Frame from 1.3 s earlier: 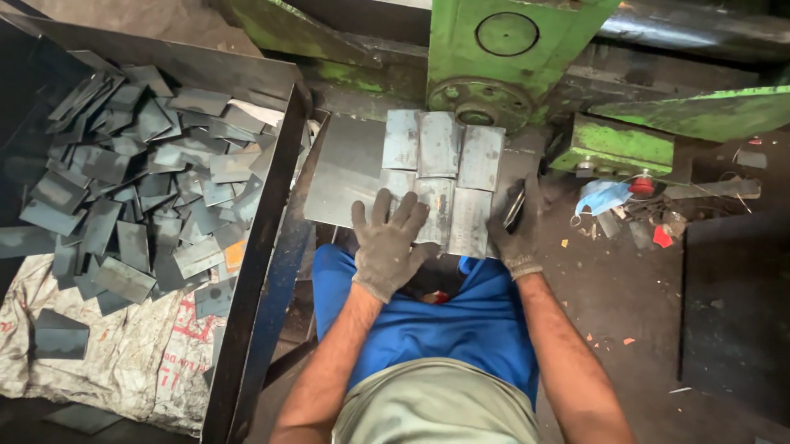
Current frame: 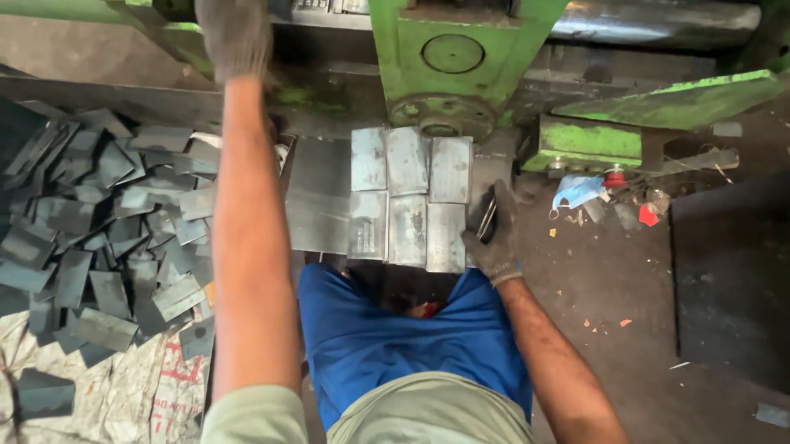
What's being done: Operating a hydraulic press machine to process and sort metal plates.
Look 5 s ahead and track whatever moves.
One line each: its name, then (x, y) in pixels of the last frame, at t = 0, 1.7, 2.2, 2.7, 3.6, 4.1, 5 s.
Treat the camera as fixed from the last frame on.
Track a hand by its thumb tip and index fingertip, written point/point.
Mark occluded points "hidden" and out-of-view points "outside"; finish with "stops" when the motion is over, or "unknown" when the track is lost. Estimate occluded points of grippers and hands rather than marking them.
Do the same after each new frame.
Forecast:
embossed metal plate: hidden hidden hidden outside (307, 55) (439, 251) (448, 251)
blue-grey metal plate: (486, 218) (491, 226) (466, 226) (486, 229) (482, 231) (479, 228) (489, 231)
grey metal plate: (486, 218) (493, 227) (467, 226) (486, 230) (482, 232) (479, 229) (490, 232)
dark grey metal plate: (486, 218) (493, 227) (468, 226) (486, 230) (482, 232) (479, 229) (490, 232)
right hand: (466, 232)/(501, 184) (464, 240)/(515, 191) (444, 241)/(490, 189) (466, 241)/(503, 201) (460, 248)/(493, 203) (458, 244)/(493, 197) (466, 248)/(501, 201)

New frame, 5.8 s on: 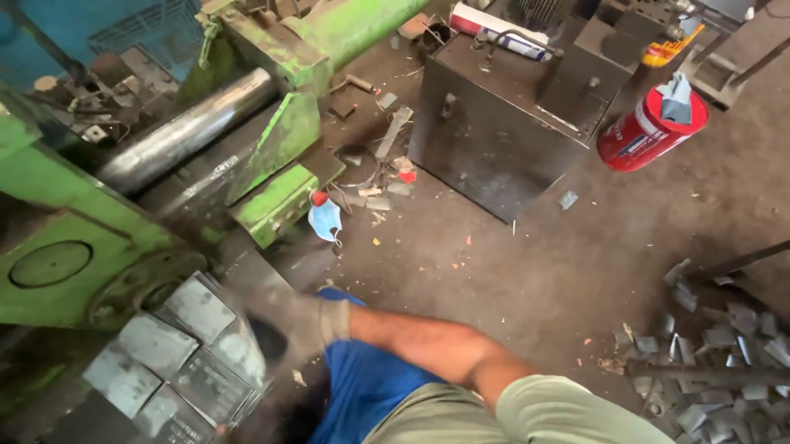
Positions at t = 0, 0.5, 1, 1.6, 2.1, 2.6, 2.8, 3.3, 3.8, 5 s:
blue-grey metal plate: (265, 338) outside outside outside outside stops
grey metal plate: (265, 338) outside outside outside outside outside outside outside stops
dark grey metal plate: (265, 338) outside outside outside outside hidden hidden hidden hidden outside
right hand: (257, 386)/(222, 312) outside outside outside outside outside outside outside outside (252, 246)/(258, 236)

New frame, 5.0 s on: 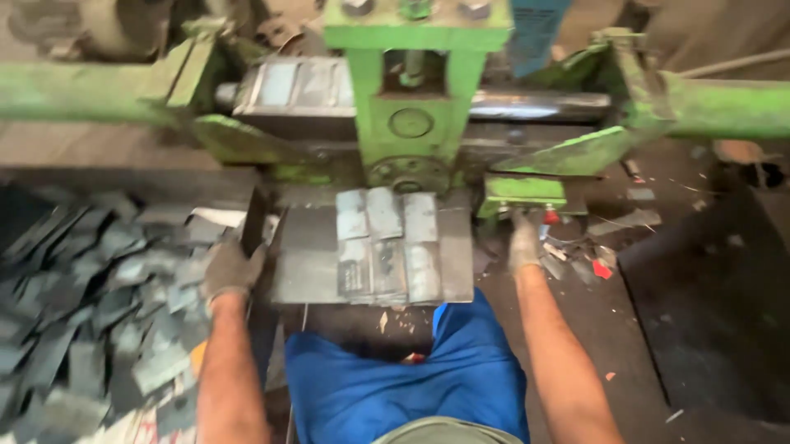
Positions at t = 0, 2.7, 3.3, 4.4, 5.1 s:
spotted grey metal plate: hidden (189, 415) (192, 408) (175, 392) (163, 375)
left hand: (265, 247)/(241, 240) (171, 443)/(164, 428) outside/(179, 400) (184, 416)/(168, 384) (168, 375)/(173, 363)
right hand: (516, 207)/(517, 205) (458, 288)/(472, 268) (457, 276)/(471, 262) (454, 278)/(467, 259) (462, 279)/(478, 263)

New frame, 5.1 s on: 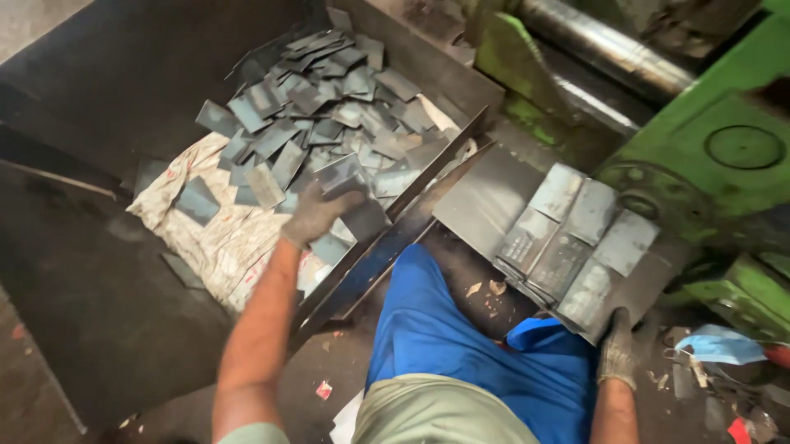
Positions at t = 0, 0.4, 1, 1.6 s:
spotted grey metal plate: (352, 197) (538, 318) (555, 377) (397, 222)
left hand: (358, 199)/(360, 193) (529, 299)/(554, 293) (545, 378)/(570, 350) (393, 236)/(391, 197)
right hand: (626, 308)/(655, 307) (563, 389)/(596, 319) (561, 422)/(590, 342) outside

